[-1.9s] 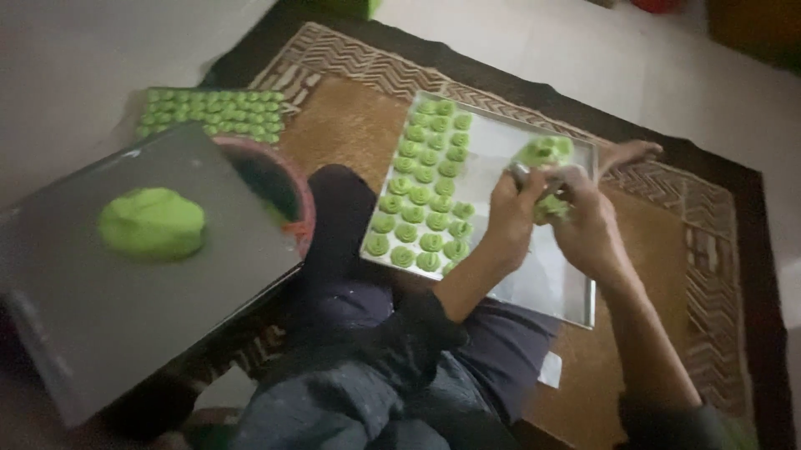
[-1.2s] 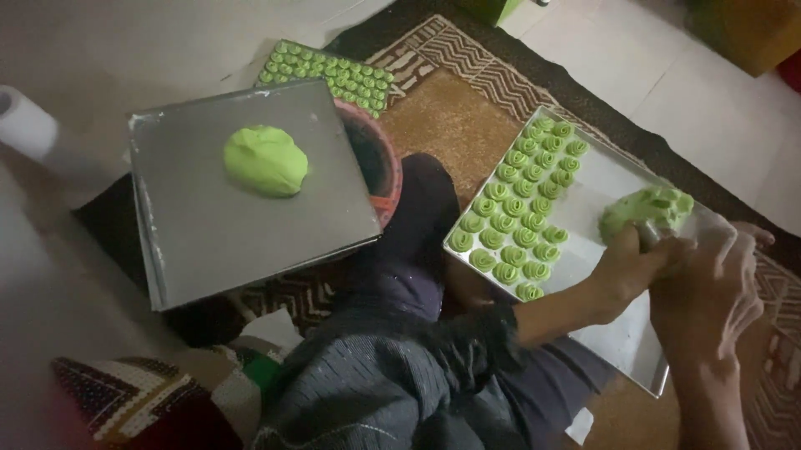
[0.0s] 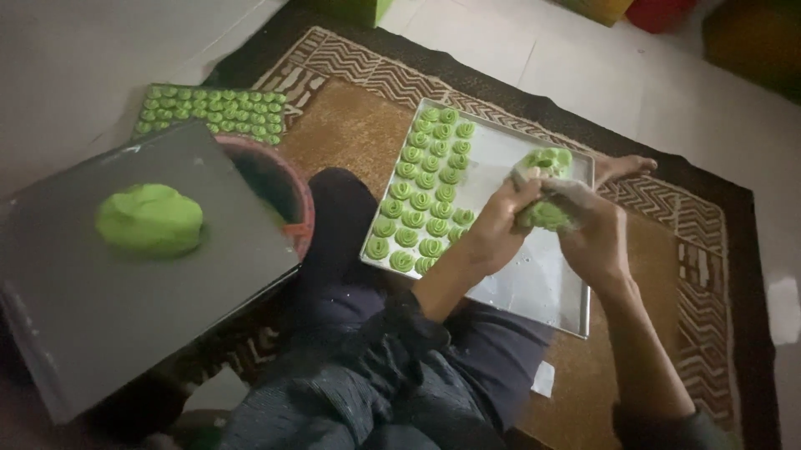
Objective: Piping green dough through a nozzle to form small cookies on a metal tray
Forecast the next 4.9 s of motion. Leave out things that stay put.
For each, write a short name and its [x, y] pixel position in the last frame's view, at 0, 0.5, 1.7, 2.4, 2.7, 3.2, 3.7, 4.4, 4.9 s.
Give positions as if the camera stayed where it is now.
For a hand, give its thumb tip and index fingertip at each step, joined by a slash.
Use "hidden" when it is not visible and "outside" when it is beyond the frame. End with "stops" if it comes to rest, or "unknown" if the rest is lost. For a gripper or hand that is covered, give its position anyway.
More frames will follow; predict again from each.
metal piping nozzle with green dough: [531, 190] [563, 173] [550, 170] [559, 153] [552, 170] [535, 179] [541, 185] [534, 182] [522, 182]
stack of dark grey baking trays: [138, 265] [138, 265] [169, 261] [175, 241] stops
left hand: [535, 179]/[541, 166] [346, 109]/[345, 102] [294, 171]/[282, 171] [532, 103]/[518, 95] [549, 149]/[560, 153] [534, 161]/[546, 158] [548, 163]/[543, 171] [535, 173]/[540, 172] [525, 164]/[532, 169]
right hand: [553, 221]/[542, 183] [569, 188]/[572, 172] [568, 184]/[566, 169] [576, 162]/[573, 156] [571, 178]/[563, 161] [550, 201]/[552, 153] [546, 185]/[549, 172] [546, 185]/[542, 166] [526, 213]/[531, 162]

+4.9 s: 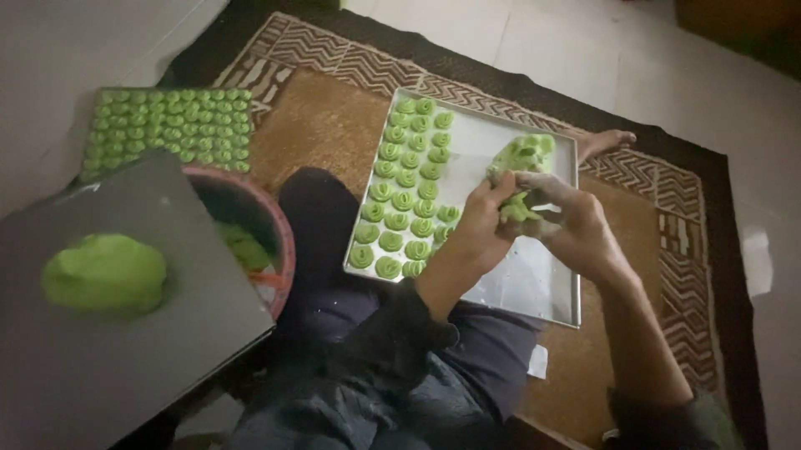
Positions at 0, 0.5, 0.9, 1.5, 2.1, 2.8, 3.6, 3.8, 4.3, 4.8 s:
metal piping nozzle with green dough: [507, 194] [516, 191] [518, 193] [523, 197] [590, 198] [585, 183] [515, 236] [514, 238] [547, 223] [544, 225]
green swirl cookie: hidden hidden hidden [492, 180] [550, 190] [520, 199] [509, 185] [510, 194] [465, 188] [453, 192]
left hand: [509, 173]/[516, 176] [526, 171]/[526, 169] [526, 177]/[525, 173] [531, 183]/[532, 181] [550, 188]/[555, 167] [519, 181]/[517, 182] [504, 164]/[501, 169] [510, 171]/[500, 175] [473, 186]/[474, 184] [454, 185]/[465, 181]
right hand: [513, 230]/[516, 174] [530, 195]/[527, 179] [520, 196]/[528, 186] [523, 187]/[535, 189] [586, 194]/[590, 178] [578, 179]/[593, 139] [524, 236]/[518, 237] [525, 233]/[511, 216] [562, 219]/[552, 221] [548, 225]/[553, 229]

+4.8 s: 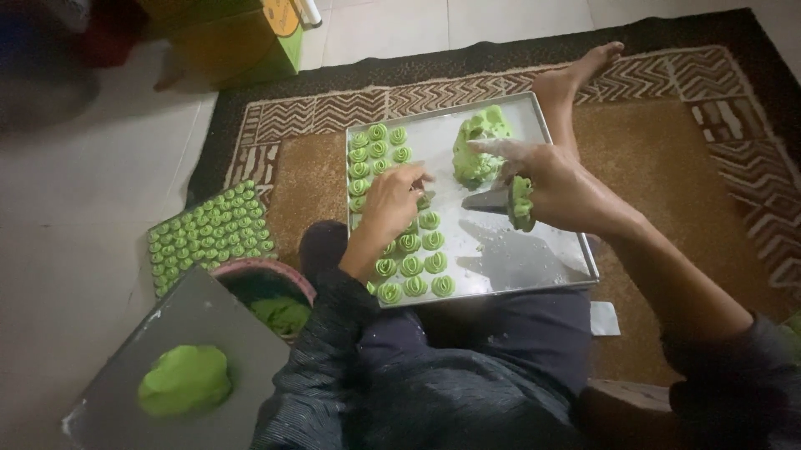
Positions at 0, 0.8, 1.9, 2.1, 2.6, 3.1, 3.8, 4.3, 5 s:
metal piping nozzle with green dough: [494, 201] [494, 199] [479, 172] [468, 171] [468, 172] [466, 174] [459, 176] [455, 173] [462, 177]
left hand: [422, 191]/[430, 184] [407, 200]/[446, 182] [479, 151]/[490, 159] [462, 151]/[482, 143] [498, 170]/[485, 146] [486, 175]/[474, 148] [482, 171]/[465, 156] [418, 157]/[455, 137] [447, 160]/[470, 154]
right hand: [499, 200]/[504, 202] [501, 200]/[487, 188] [512, 175]/[503, 158] [502, 184]/[485, 159] [497, 182]/[475, 137] [482, 195]/[461, 167] [477, 201]/[470, 169] [475, 174]/[481, 153] [465, 207]/[453, 158]

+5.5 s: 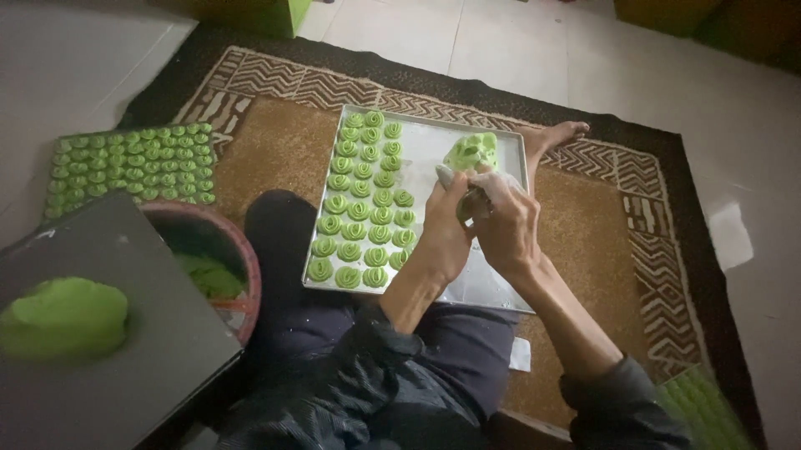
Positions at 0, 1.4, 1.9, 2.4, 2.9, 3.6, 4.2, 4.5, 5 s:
metal piping nozzle with green dough: [456, 186] [474, 194] [531, 189] [515, 188] [488, 220] [480, 233] [506, 215] stops
green swirl cookie: hidden [446, 183] [491, 191] [486, 202] [453, 166] [462, 196] [415, 175] stops
left hand: [467, 169]/[475, 163] [482, 180]/[490, 176] [492, 185]/[489, 172] [486, 180]/[481, 191] [425, 154]/[430, 156] [457, 177]/[450, 181] [416, 173]/[421, 170] [409, 173]/[413, 171] [392, 167]/[425, 165]
right hand: [471, 184]/[461, 181] [476, 189]/[488, 191] [537, 193]/[533, 167] [518, 201]/[517, 157] [518, 228]/[482, 183] [515, 233]/[469, 178] [532, 229]/[499, 154] [530, 230]/[497, 160] [530, 232]/[494, 158]

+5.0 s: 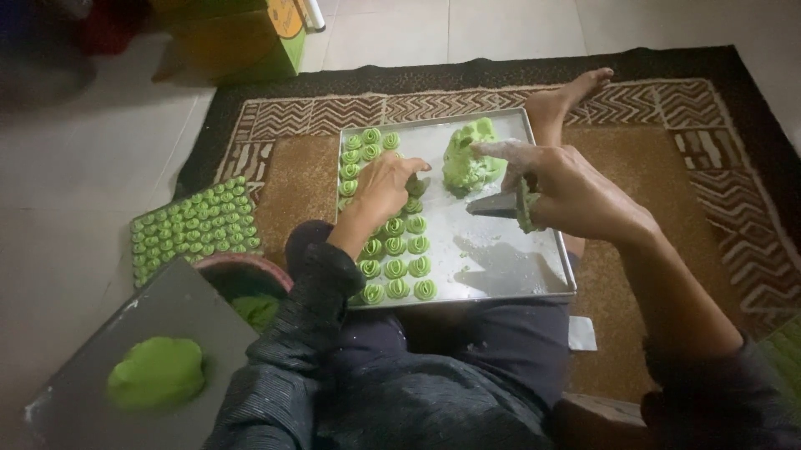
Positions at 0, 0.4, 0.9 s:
metal piping nozzle with green dough: [501, 205] [499, 204] [514, 153]
left hand: [396, 181]/[427, 170] [395, 189]/[432, 163] [472, 113]/[460, 88]
right hand: [534, 215]/[477, 151] [534, 213]/[472, 152] [507, 160]/[514, 136]

